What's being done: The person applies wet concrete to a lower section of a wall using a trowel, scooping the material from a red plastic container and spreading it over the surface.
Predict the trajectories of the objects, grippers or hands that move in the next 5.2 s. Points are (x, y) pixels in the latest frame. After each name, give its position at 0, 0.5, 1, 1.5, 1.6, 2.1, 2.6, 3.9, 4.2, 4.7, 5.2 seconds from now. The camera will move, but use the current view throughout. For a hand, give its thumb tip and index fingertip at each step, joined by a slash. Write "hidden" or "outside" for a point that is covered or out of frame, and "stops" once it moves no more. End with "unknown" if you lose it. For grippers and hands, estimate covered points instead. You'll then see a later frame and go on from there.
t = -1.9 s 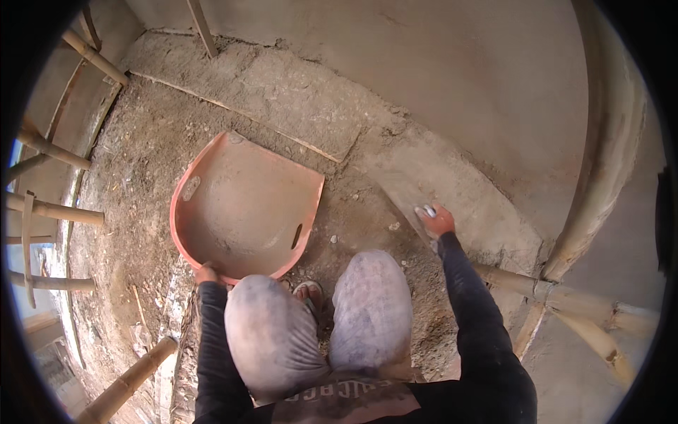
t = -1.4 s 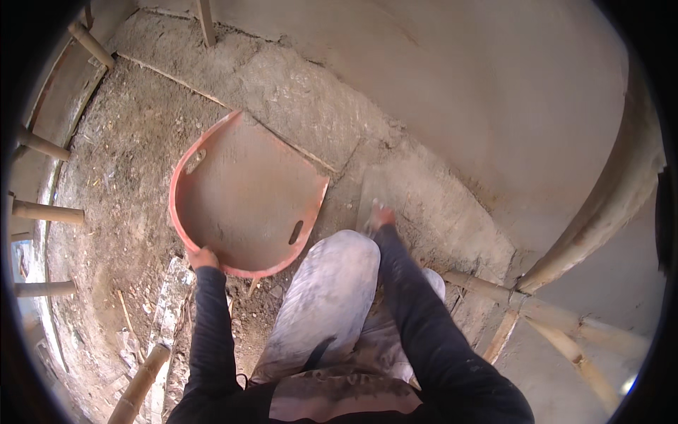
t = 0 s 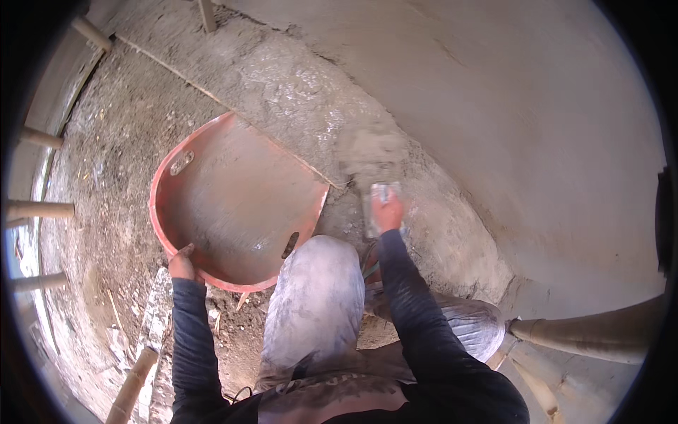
rectangular metal plastering trowel: (385, 194) (375, 225) (400, 181) (372, 212) (377, 209) (373, 214) (298, 163) (335, 186) (363, 203) (375, 150) (377, 198)
left hand: (190, 246)/(182, 232) (191, 258)/(187, 249) (195, 254)/(192, 246) (201, 260)/(191, 244) (201, 263)/(189, 246) (197, 252)/(196, 248) (193, 253)/(192, 250) (195, 254)/(196, 253) (194, 254)/(195, 254) (190, 253)/(191, 254) (186, 262)/(186, 260)
right hand: (376, 188)/(382, 192) (372, 229)/(365, 235) (396, 186)/(402, 190) (370, 221)/(376, 229) (376, 218)/(381, 227) (376, 220)/(385, 224) (295, 172)/(309, 169) (332, 206)/(346, 201) (365, 199)/(363, 215) (371, 145)/(378, 155) (379, 192)/(372, 202)

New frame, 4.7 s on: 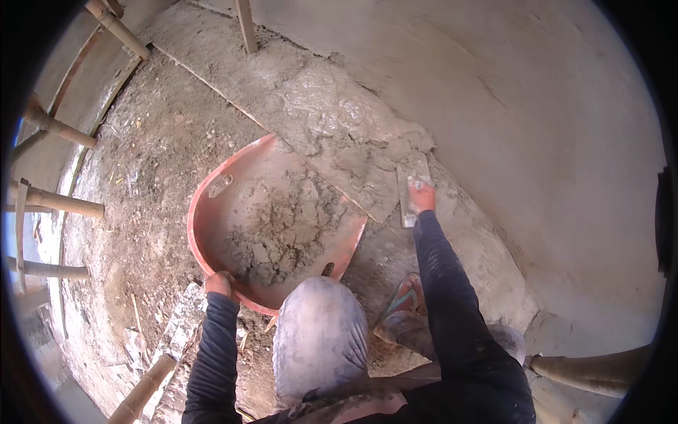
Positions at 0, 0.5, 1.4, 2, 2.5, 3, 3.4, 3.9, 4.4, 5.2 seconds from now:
red plastic scoop pan: (274, 225) (267, 227) (273, 225) (280, 226) (273, 227) (281, 223) (269, 236) (272, 233) (246, 320) (250, 322)
rectangular metal plastering trowel: (414, 183) (414, 231) (401, 177) (401, 259) (382, 264) (407, 228) (346, 233) (374, 211) (336, 210) (285, 213)
left hand: (224, 272)/(225, 273) (219, 280)/(220, 278) (225, 274)/(229, 277) (231, 276)/(232, 274) (227, 281)/(231, 279) (238, 268)/(238, 266) (248, 250)/(220, 240) (235, 282)/(226, 269) (230, 384)/(220, 373) (252, 388)/(246, 371)
right hand: (411, 178)/(416, 187) (416, 225)/(409, 234) (396, 175)/(404, 185) (403, 255)/(394, 263) (391, 262)/(377, 275) (411, 225)/(409, 237) (352, 269)/(363, 245) (365, 243)/(383, 215) (341, 231)/(348, 220) (284, 229)/(298, 216)

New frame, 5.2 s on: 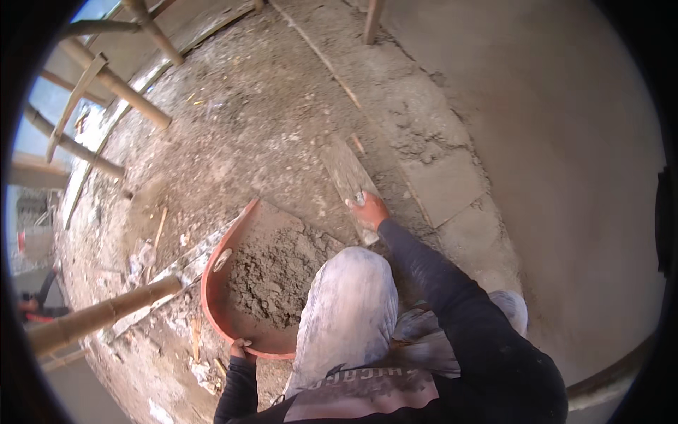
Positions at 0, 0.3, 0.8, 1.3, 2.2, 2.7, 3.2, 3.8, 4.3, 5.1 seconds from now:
red plastic scoop pan: (271, 278) (308, 207) (326, 170) (332, 169) (321, 174) (323, 174) (320, 174) (320, 173) (324, 172) (319, 170)
rectangular metal plastering trowel: (352, 189) (424, 141) (504, 178) (425, 193) (475, 215) (452, 155) (388, 130) (467, 143) (459, 177) (394, 154)
left hand: (246, 342)/(245, 324) (263, 270)/(262, 265) (272, 175)/(278, 180) (275, 174)/(283, 183) (250, 185)/(259, 182) (252, 182)/(261, 179) (250, 181)/(260, 177) (248, 182)/(257, 179) (254, 176)/(262, 176) (254, 174)/(259, 173)
right hand: (347, 202)/(360, 196) (412, 146)/(423, 151) (494, 181)/(507, 185) (416, 211)/(432, 198) (484, 210)/(483, 225) (453, 142)/(456, 148) (375, 144)/(386, 139) (456, 149)/(465, 150) (461, 169)/(460, 179) (384, 166)/(389, 165)

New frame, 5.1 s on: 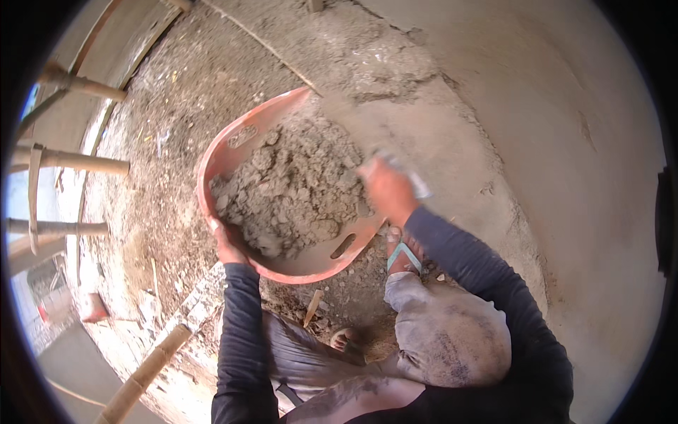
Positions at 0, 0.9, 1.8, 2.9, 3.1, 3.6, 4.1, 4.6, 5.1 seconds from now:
rectangular metal plastering trowel: (376, 152) (447, 168) (421, 80) (410, 85) (404, 81) (301, 186) (430, 113) (373, 52) (387, 53)
left hand: (214, 223)/(224, 212) (212, 224)/(226, 214) (213, 227)/(227, 221) (216, 227)/(229, 223) (213, 226)/(227, 222) (214, 228)/(227, 221) (217, 226)/(231, 223) (214, 233)/(229, 232) (216, 227)/(233, 221)
right hand: (366, 172)/(372, 167) (457, 159)/(454, 170) (418, 67)/(425, 80) (414, 95)/(426, 96) (388, 85)/(399, 86) (317, 204)/(321, 193) (434, 109)/(441, 109) (362, 36)/(373, 43) (377, 60)/(392, 55)

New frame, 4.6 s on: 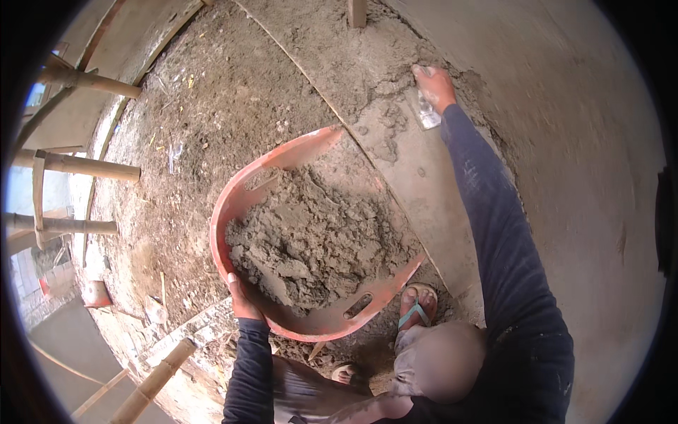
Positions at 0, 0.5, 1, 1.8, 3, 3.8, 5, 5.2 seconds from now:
rectangular metal plastering trowel: (423, 87) (451, 117) (385, 202) (389, 98) (448, 182) (478, 127) (285, 62) (294, 61)
right hand: (414, 66)/(424, 75) (439, 127)/(455, 118) (399, 233)/(407, 211) (390, 85)/(409, 91) (457, 178)/(471, 181) (459, 147)/(486, 124) (288, 51)/(300, 56) (302, 51)/(312, 57)

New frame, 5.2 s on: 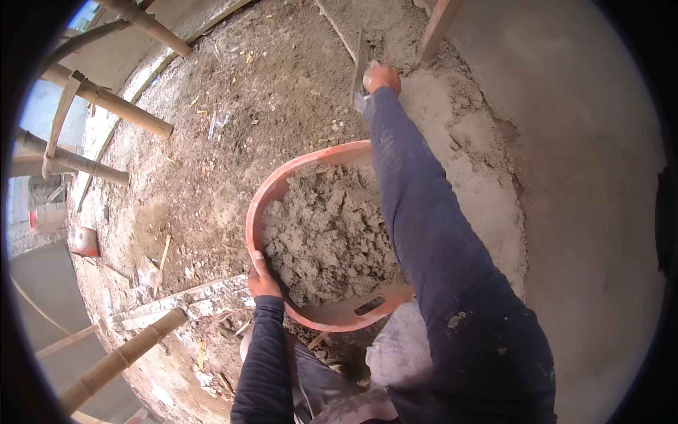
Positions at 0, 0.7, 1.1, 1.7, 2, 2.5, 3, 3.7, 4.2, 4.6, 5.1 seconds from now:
red plastic scoop pan: (337, 235) (345, 232) (346, 230) (342, 231) (341, 235) (340, 241) (343, 235) (344, 235) (350, 231) (339, 234) (335, 237)
rectangular metal plastering trowel: (361, 70) (431, 106) (459, 182) (486, 135) (503, 136) (440, 194) (450, 208) (491, 135) (485, 179) (457, 93) (449, 85)
left hand: (257, 255)/(264, 258) (254, 252)/(268, 255) (255, 251)/(269, 259) (253, 252)/(266, 256) (260, 248)/(272, 248) (261, 245)/(267, 238) (256, 249)/(266, 243) (259, 250)/(266, 248) (261, 246)/(269, 242) (252, 258)/(260, 260) (249, 261)/(257, 269)
right hand: (372, 63)/(377, 71) (441, 101)/(447, 114) (470, 172)/(475, 178) (479, 124)/(492, 134) (495, 139)/(514, 138) (421, 212)/(425, 198) (465, 201)/(478, 204) (488, 146)/(502, 145) (487, 170)/(495, 173) (456, 75)/(465, 78) (450, 68)/(461, 74)

